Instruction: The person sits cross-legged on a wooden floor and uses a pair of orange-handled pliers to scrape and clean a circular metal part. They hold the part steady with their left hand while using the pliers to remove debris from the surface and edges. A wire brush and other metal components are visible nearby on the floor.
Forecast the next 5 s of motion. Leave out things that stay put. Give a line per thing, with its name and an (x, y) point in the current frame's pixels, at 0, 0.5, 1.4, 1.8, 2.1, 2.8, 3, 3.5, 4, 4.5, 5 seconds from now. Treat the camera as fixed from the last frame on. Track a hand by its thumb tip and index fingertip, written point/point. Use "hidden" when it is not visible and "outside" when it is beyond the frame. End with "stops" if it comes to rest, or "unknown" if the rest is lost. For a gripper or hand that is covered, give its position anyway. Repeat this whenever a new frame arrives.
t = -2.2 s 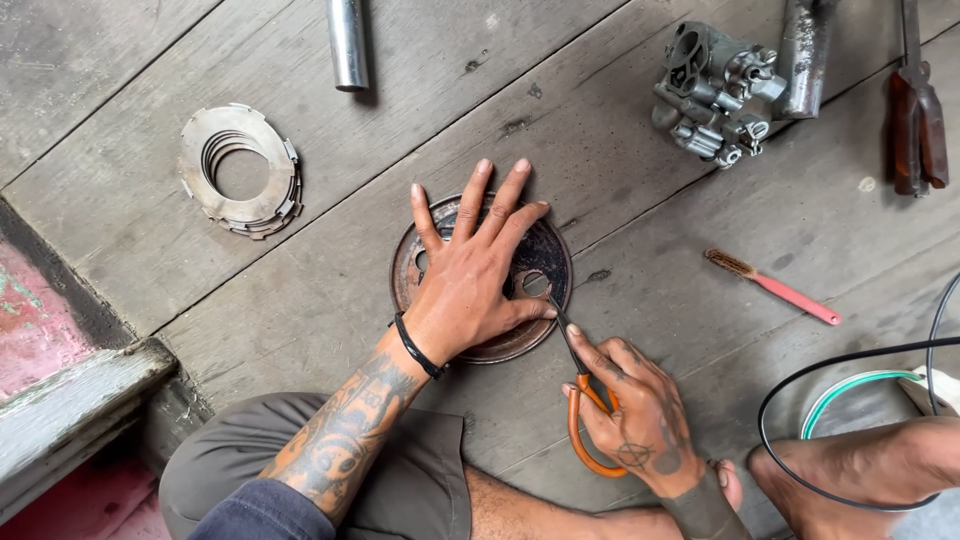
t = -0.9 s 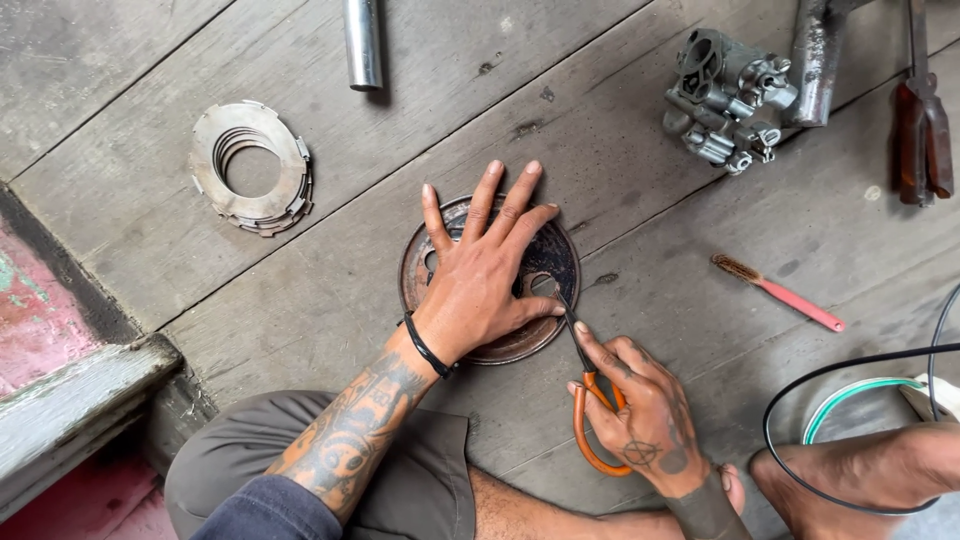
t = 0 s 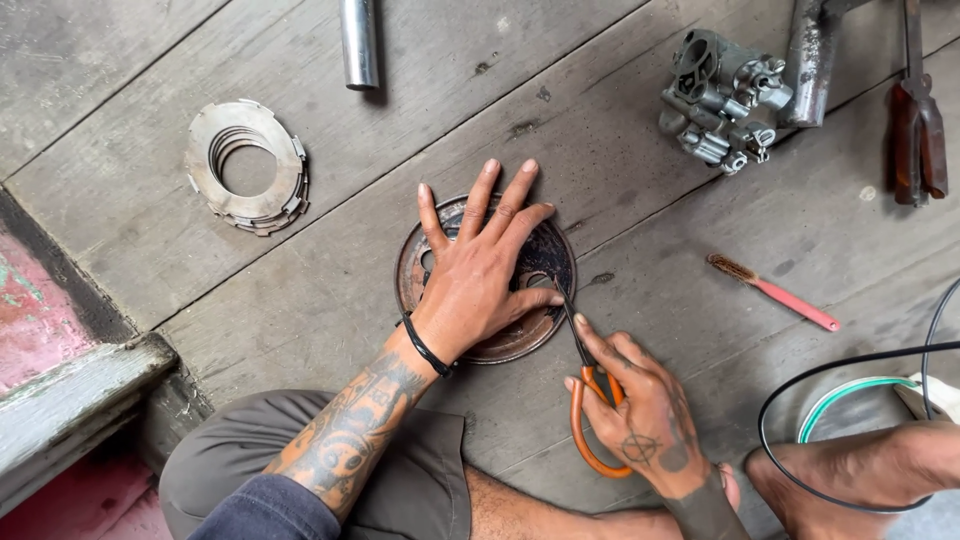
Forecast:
left hand: (559, 309)/(546, 211) (554, 315)/(546, 209) (551, 321)/(547, 214) (567, 315)/(547, 205) (551, 324)/(524, 199) (504, 331)/(538, 184) (511, 330)/(556, 191) (531, 331)/(547, 182) stops
right hand: (576, 385)/(578, 319) (577, 387)/(577, 320) (584, 390)/(574, 322) (578, 382)/(589, 310) (572, 380)/(580, 314) (574, 399)/(562, 340) (576, 400)/(564, 341) (575, 395)/(564, 334) (571, 395)/(562, 332) stops

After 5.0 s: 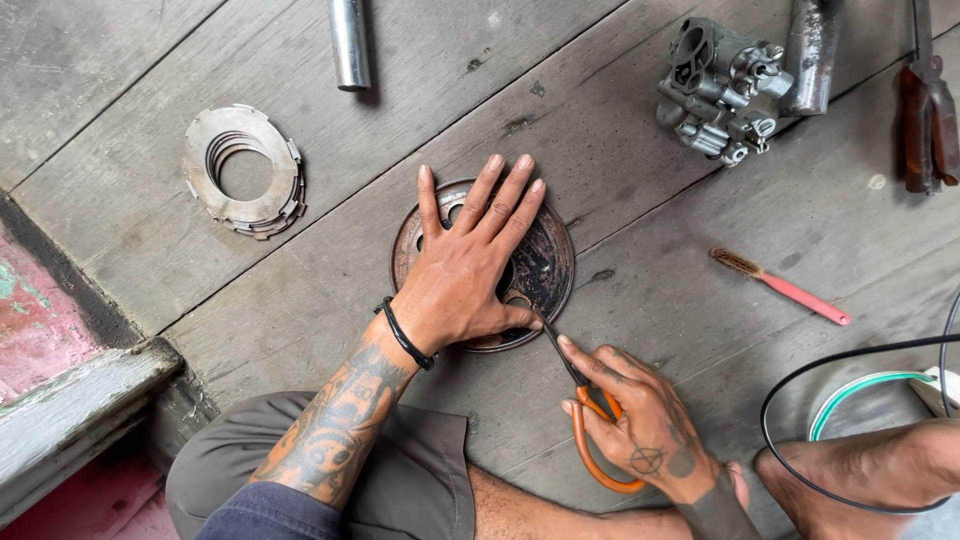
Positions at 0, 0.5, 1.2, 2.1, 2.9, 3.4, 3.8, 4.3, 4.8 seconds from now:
left hand: (531, 338)/(540, 184) (531, 337)/(542, 184) (520, 342)/(546, 186) (541, 345)/(541, 200) stops

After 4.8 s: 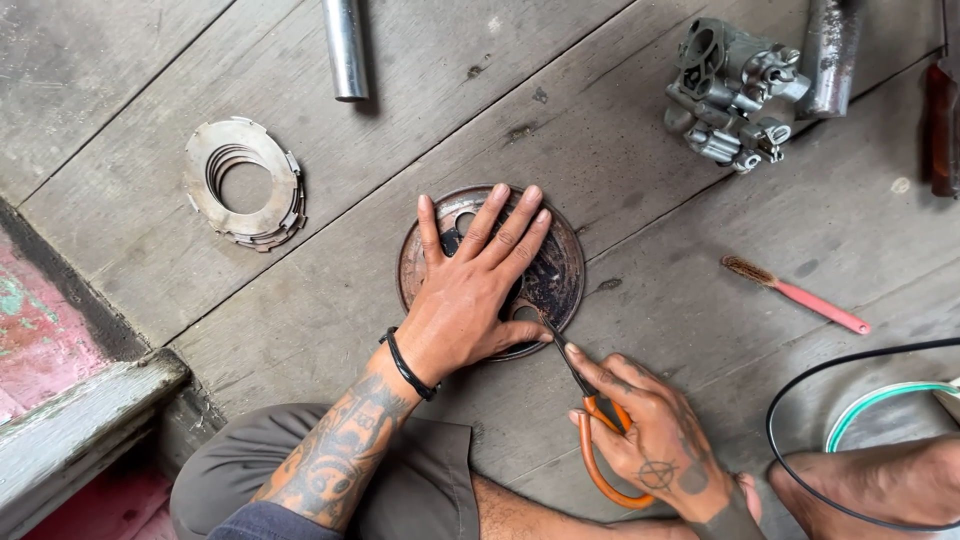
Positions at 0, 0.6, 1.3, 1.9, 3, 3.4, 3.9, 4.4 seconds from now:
round rusty metal plate with holes: (492, 273) (491, 271) (494, 273) (490, 293) (569, 301) (609, 258) (591, 246) (591, 249)
orange-handled pliers: (591, 405) (588, 401) (588, 407) (714, 366) (670, 390) (609, 313) (587, 304) (586, 302)
left hand: (543, 352)/(548, 213) (541, 347)/(548, 213) (544, 344)/(550, 217) (520, 306)/(535, 202) (482, 263)/(479, 233) (545, 247)/(505, 82) (550, 237)/(554, 149) (537, 236)/(549, 175)
right hand: (581, 417)/(570, 347) (577, 413)/(566, 341) (578, 417)/(570, 345) (679, 371)/(742, 301) (642, 377)/(683, 336) (592, 321)/(604, 241) (575, 310)/(575, 239) (574, 312)/(573, 234)

